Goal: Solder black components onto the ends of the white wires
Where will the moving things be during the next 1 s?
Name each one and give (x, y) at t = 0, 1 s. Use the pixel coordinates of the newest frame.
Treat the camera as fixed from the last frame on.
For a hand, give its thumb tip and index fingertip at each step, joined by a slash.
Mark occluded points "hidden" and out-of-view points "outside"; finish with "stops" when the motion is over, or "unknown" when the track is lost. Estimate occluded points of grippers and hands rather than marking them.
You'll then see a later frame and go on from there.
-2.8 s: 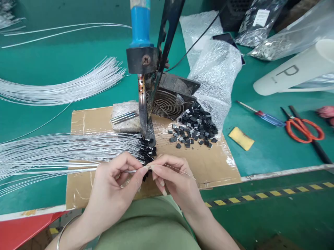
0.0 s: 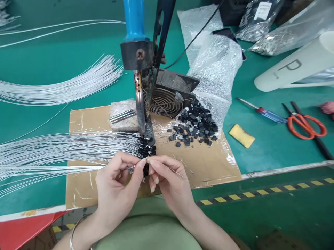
thin solder wire: (169, 168) (201, 165)
right hand: (151, 162)/(148, 163) (180, 148)/(176, 147)

